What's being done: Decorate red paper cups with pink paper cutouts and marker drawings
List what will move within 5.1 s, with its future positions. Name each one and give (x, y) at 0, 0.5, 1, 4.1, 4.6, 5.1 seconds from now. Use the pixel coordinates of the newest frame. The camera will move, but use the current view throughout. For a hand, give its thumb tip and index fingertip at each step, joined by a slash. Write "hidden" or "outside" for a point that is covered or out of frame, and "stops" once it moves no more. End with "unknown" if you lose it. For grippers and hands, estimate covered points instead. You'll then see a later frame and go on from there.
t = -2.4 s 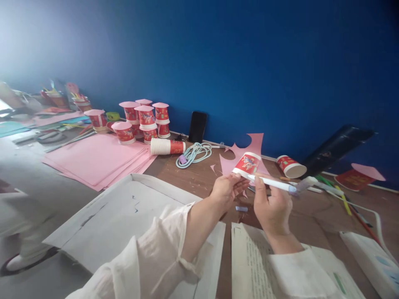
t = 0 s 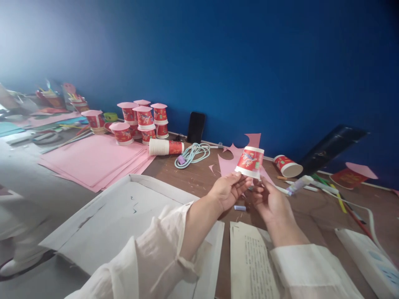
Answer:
red paper cup: (250, 162) (274, 171) (262, 167) (231, 172) (232, 167) (202, 158)
white marker pen: (279, 189) (281, 187) (283, 186) (300, 185) (269, 190) (260, 195)
black-handled scissors: hidden hidden hidden (263, 198) (263, 198) (250, 189)
left hand: (240, 173)/(244, 175) (256, 181)/(260, 182) (247, 176)/(250, 178) (253, 217)/(246, 210) (239, 175)/(222, 151) (208, 164)/(190, 145)

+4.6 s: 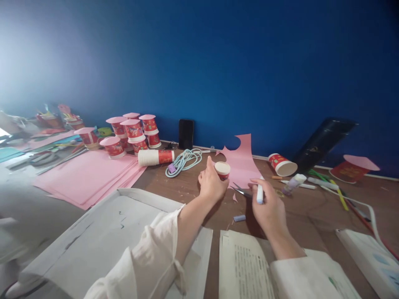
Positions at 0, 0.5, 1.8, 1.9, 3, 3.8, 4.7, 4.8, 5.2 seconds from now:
red paper cup: (222, 172) (190, 166) (194, 162) (194, 162) (193, 162) (192, 162) (167, 153) (166, 152) (175, 152)
white marker pen: (260, 194) (253, 199) (252, 193) (261, 185) (218, 211) (217, 208) (330, 253) (317, 247) (254, 199)
pink paper sheet with round cutouts: (243, 165) (243, 165) (243, 165) (243, 165) (224, 182) (224, 180) (256, 230) (248, 226) (217, 192)
black-handled scissors: (244, 192) (243, 193) (271, 217) stops
left hand: (229, 179)/(210, 156) (196, 171)/(177, 154) (198, 168)/(181, 149) (199, 168)/(181, 149) (197, 168)/(180, 150) (197, 168)/(181, 151) (176, 154)/(152, 141) (176, 155)/(153, 141) (183, 156)/(160, 140)
right hand: (253, 186)/(251, 181) (253, 204)/(245, 193) (236, 191)/(237, 188) (245, 180)/(246, 178) (213, 210)/(213, 209) (214, 207)/(211, 206) (313, 260)/(300, 235) (301, 262)/(292, 236) (252, 202)/(243, 197)

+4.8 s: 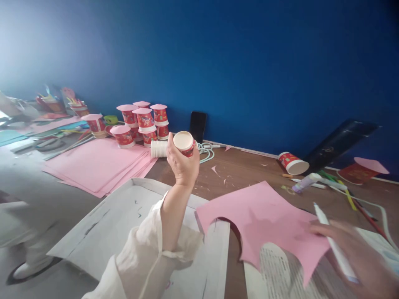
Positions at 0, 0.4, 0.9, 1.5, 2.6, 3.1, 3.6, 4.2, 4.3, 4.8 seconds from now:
red paper cup: (184, 144) (193, 144) (198, 145) (215, 162) (215, 167) (213, 172) stops
white marker pen: (334, 243) (271, 195) (274, 190) (311, 189) (234, 179) (243, 178) (243, 182) (244, 181) (244, 181) (239, 183)
pink paper sheet with round cutouts: (265, 220) (232, 186) (235, 181) (225, 188) stops
left hand: (193, 147)/(171, 131) (201, 149)/(179, 130) (207, 150)/(183, 130) (220, 168)/(213, 155) (220, 174)/(213, 158) (215, 157)/(210, 150) (221, 173)/(216, 158) (218, 174)/(216, 163) (219, 174)/(216, 163) (219, 174)/(219, 160)
right hand: (316, 256)/(309, 231) (268, 198)/(258, 192) (262, 196)/(259, 189) (291, 181)/(290, 172) (235, 179)/(235, 172) (235, 174)/(238, 167) (234, 175)/(234, 168) (233, 175)/(233, 169) (234, 175)/(232, 169) (229, 179)/(230, 183)

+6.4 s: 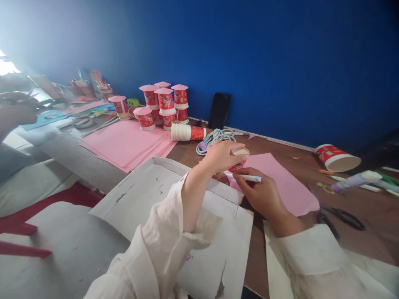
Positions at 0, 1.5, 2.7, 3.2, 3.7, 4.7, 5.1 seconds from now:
white marker pen: (246, 177) (259, 163) hidden (249, 145) (240, 140) (236, 185) (233, 182)
right hand: (236, 175)/(235, 174) (251, 161)/(255, 171) unknown

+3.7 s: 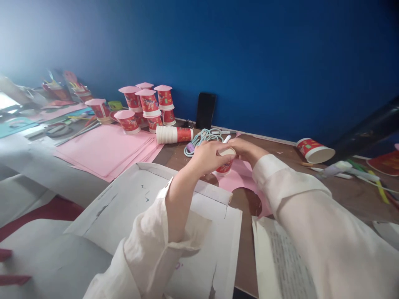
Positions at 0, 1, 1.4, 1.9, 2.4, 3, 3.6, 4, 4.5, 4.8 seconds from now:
red paper cup: (225, 161) (225, 161) (228, 157) (228, 158) (226, 160) (225, 161) (224, 162) (224, 162) (199, 127) (207, 128)
white marker pen: (226, 140) (223, 188) (220, 185) (217, 182) (213, 179) (222, 185) (272, 176) (271, 176) (270, 177) (267, 178)
left hand: (233, 156)/(235, 149) (233, 155)/(232, 147) (232, 156)/(231, 146) (232, 155)/(232, 147) (232, 156)/(232, 147) (233, 156)/(232, 147) (234, 157)/(232, 147) (232, 158)/(231, 144) (204, 126)/(185, 111) (212, 131)/(196, 113)
right hand: (218, 148)/(223, 148) (218, 186)/(211, 177) (214, 175)/(214, 173) unknown

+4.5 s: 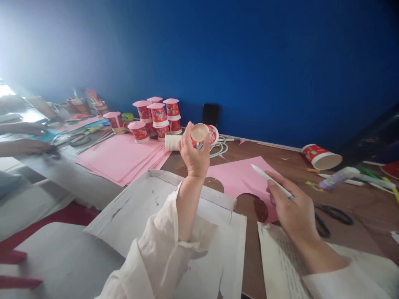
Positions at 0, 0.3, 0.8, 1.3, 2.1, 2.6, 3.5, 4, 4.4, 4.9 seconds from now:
red paper cup: (204, 136) (211, 137) (221, 149) stops
white marker pen: (272, 182) (270, 183) (272, 182) (273, 182) (300, 176) (299, 180) (328, 196) (320, 191) stops
pink paper sheet with round cutouts: (246, 179) (246, 179) (246, 179) (246, 179) (246, 179) (246, 179) (246, 179) (246, 179) (258, 182) (256, 181)
black-handled scissors: (326, 215) (326, 215) (326, 215) (326, 215) (326, 215) (326, 215) (326, 215) (320, 213) (316, 211) (314, 204)
left hand: (209, 135)/(192, 122) (216, 139)/(202, 123) (226, 151)/(219, 135) (224, 151)/(218, 136) (227, 154)/(222, 162) (225, 156)/(221, 164) (225, 171)/(221, 169) (226, 172)/(221, 164) (224, 171)/(223, 169) (239, 170)/(233, 170)
right hand: (270, 181)/(266, 174) (266, 182)/(263, 175) (270, 181)/(265, 175) (269, 182)/(265, 175) (296, 179)/(290, 169) (291, 181)/(300, 171) (328, 203)/(326, 196) unknown

